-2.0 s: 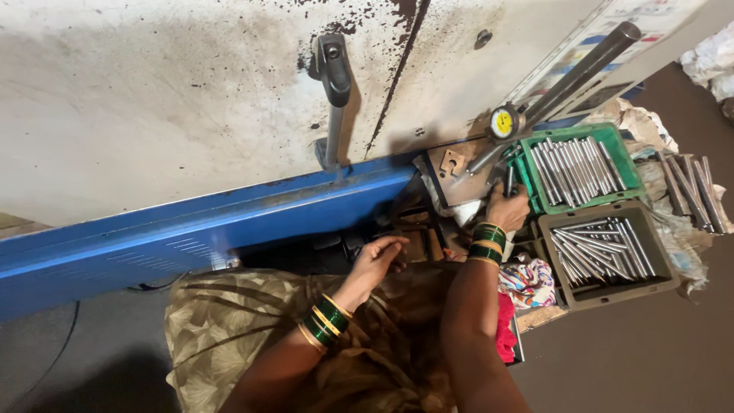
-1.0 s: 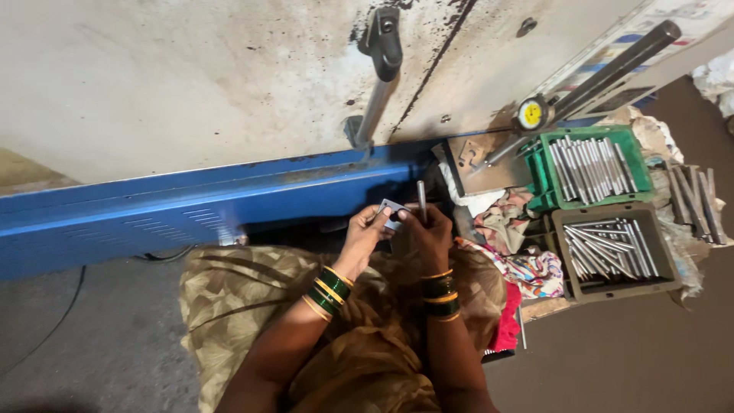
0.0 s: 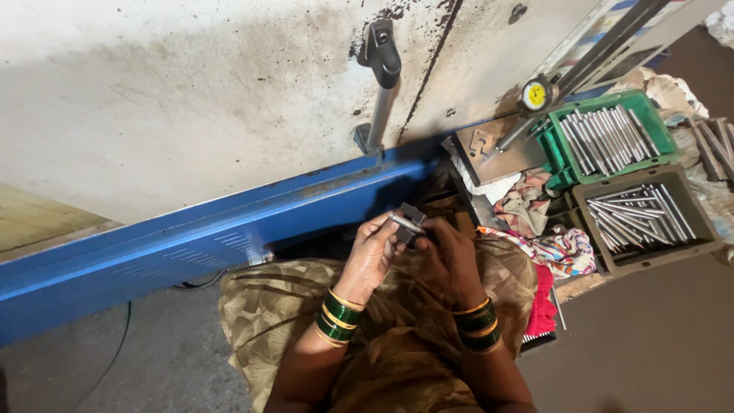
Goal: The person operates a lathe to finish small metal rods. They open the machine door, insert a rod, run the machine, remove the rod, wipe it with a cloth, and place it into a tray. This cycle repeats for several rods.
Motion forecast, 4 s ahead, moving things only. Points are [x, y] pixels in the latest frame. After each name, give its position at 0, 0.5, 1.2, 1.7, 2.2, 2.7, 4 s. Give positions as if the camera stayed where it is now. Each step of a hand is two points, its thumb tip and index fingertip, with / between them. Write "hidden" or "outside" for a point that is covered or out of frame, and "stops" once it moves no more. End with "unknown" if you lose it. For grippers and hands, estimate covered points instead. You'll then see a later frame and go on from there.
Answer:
steel rod: [408, 225] [428, 212] [401, 224] [407, 226] [401, 227] [401, 228] [554, 174]
small dark metal gauge: [409, 221] [400, 216] [401, 218] [403, 220] [399, 221] [402, 223] [525, 171]
left hand: [396, 219]/[404, 211] [389, 208]/[397, 212] [388, 215]/[399, 211] [391, 217]/[400, 210] [388, 216]/[398, 210] [391, 220]/[401, 212] [433, 236]/[444, 235]
right hand: [419, 238]/[422, 226] [429, 231]/[432, 223] [414, 236]/[414, 224] [403, 244]/[416, 225] [415, 240]/[417, 227] [409, 243]/[412, 229] [536, 174]/[527, 180]

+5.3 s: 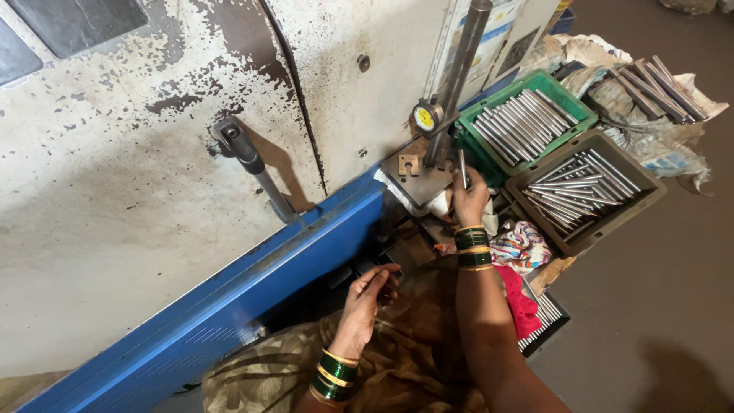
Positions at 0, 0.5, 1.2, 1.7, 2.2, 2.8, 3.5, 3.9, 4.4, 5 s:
steel rod: [463, 169] [485, 144] [514, 133] hidden hidden hidden hidden hidden hidden hidden
white floral cloth: [520, 247] [520, 247] [520, 247] [520, 247] [520, 247] [490, 244] [434, 247] [342, 277] [396, 262] [442, 258]
left hand: [385, 272]/[397, 268] [385, 271]/[397, 269] [402, 266]/[414, 264] [400, 269]/[411, 266] [398, 275]/[411, 272] [397, 279]/[409, 275] [366, 263]/[387, 249] [364, 275]/[380, 258] [411, 282]/[423, 275] [419, 299]/[418, 288]
right hand: [457, 171]/[462, 167] [490, 154]/[483, 154] [511, 134]/[512, 128] [514, 161]/[515, 154] [495, 247]/[500, 229] [492, 247]/[506, 235] [459, 241]/[466, 218] [353, 298]/[351, 272] [405, 259]/[414, 257] [447, 252]/[463, 251]

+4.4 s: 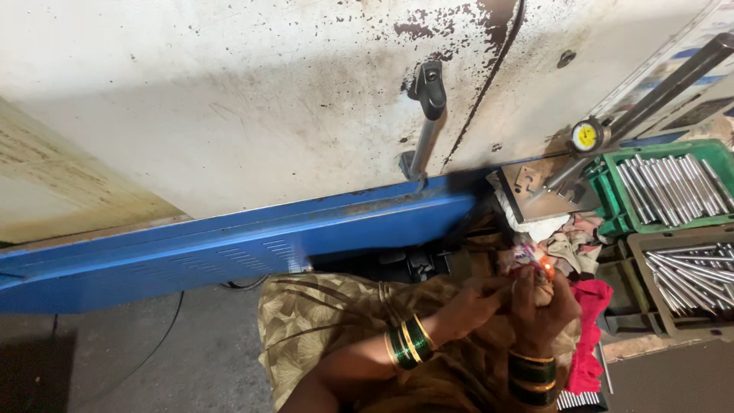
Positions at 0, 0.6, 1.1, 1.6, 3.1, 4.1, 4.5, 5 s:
white floral cloth: [530, 264] [578, 284] [666, 297] [636, 307] [627, 316] stops
left hand: [513, 292]/[526, 291] [523, 310]/[524, 300] [519, 308]/[525, 303] [521, 309]/[527, 301] [451, 142]/[444, 158] [451, 144]/[445, 159] stops
right hand: [527, 267]/[536, 270] [569, 282]/[583, 290] [637, 301]/[670, 301] [610, 310]/[627, 299] [508, 251]/[511, 247] [498, 267]/[493, 257] [494, 267]/[494, 260] [540, 258]/[541, 252]

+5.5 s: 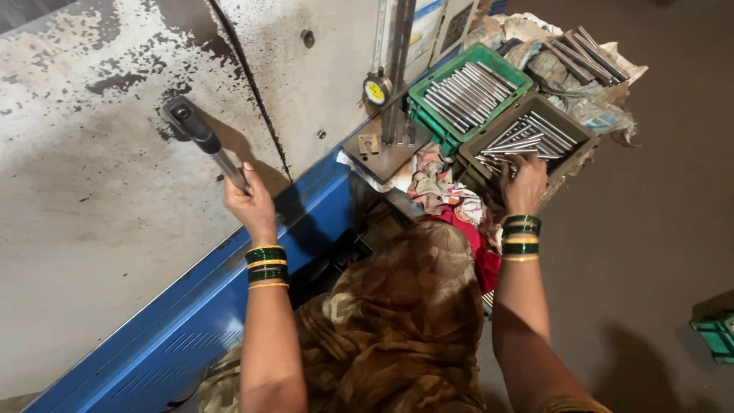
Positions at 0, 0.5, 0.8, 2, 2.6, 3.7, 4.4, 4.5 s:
steel rod: [513, 164] hidden hidden [345, 232] [327, 240] [367, 198] [394, 190] [394, 190]
white sliding lathe door with handle: [103, 189] [61, 196] [30, 214] [48, 203] [13, 221] [17, 221] [16, 214] [13, 214]
right hand: [505, 165]/[509, 157] [491, 167]/[502, 168] [526, 139]/[527, 143] [344, 237]/[347, 227] [338, 241]/[333, 233] [375, 194]/[377, 187] [400, 183]/[401, 180] [401, 184]/[401, 181]

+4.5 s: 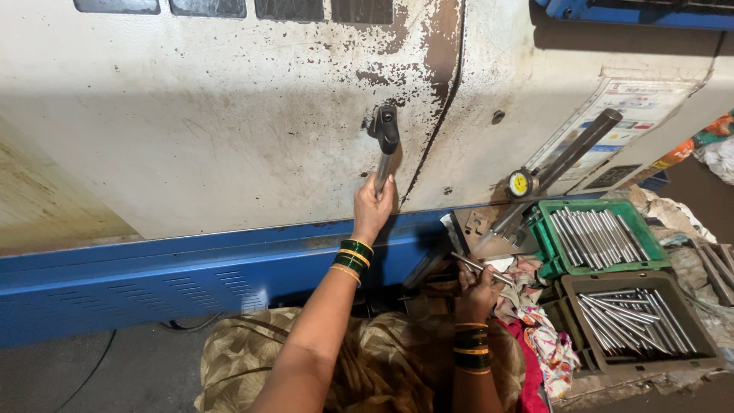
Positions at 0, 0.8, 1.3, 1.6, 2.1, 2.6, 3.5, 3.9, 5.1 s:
steel rod: [482, 268] [476, 262] [477, 264] [480, 265] [484, 263] [480, 264] [470, 268] [462, 269] [311, 149]
white sliding lathe door with handle: [248, 116] [247, 115] [250, 115] [252, 116] [253, 113] [251, 117] [243, 118] [198, 121] outside
left hand: [391, 177]/[388, 185] [390, 177]/[387, 185] [390, 176]/[387, 186] [391, 177]/[387, 186] [392, 175]/[387, 186] [391, 176]/[388, 185] [384, 177]/[382, 186] [346, 185]/[345, 189] [160, 162]/[164, 172]
right hand: [492, 267]/[492, 265] [485, 263]/[479, 254] [485, 265]/[480, 256] [484, 262]/[481, 252] [487, 261]/[485, 251] [492, 262]/[482, 255] [481, 264]/[474, 259] [461, 267]/[464, 265] [303, 137]/[302, 142]

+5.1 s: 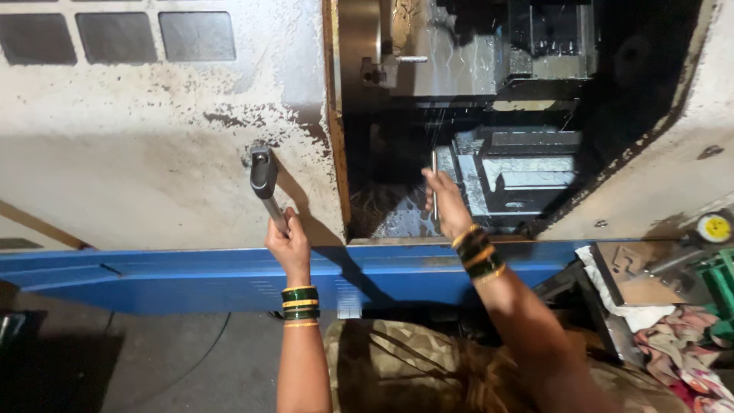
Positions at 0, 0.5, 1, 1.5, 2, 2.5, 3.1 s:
steel rod: [435, 186] [443, 78] [473, 86] [438, 94] [439, 73] [430, 69] [426, 72]
white sliding lathe door with handle: [149, 132] [158, 116] [160, 119] stops
steel rod: [411, 59] [411, 59] [481, 64] [465, 71] [442, 90] [437, 94] [429, 99]
right hand: [427, 173]/[424, 177] [428, 64]/[429, 74] [475, 61]/[464, 76] [454, 61]/[444, 86] [437, 60]/[433, 84] [420, 104]/[449, 71] [418, 110]/[447, 70]

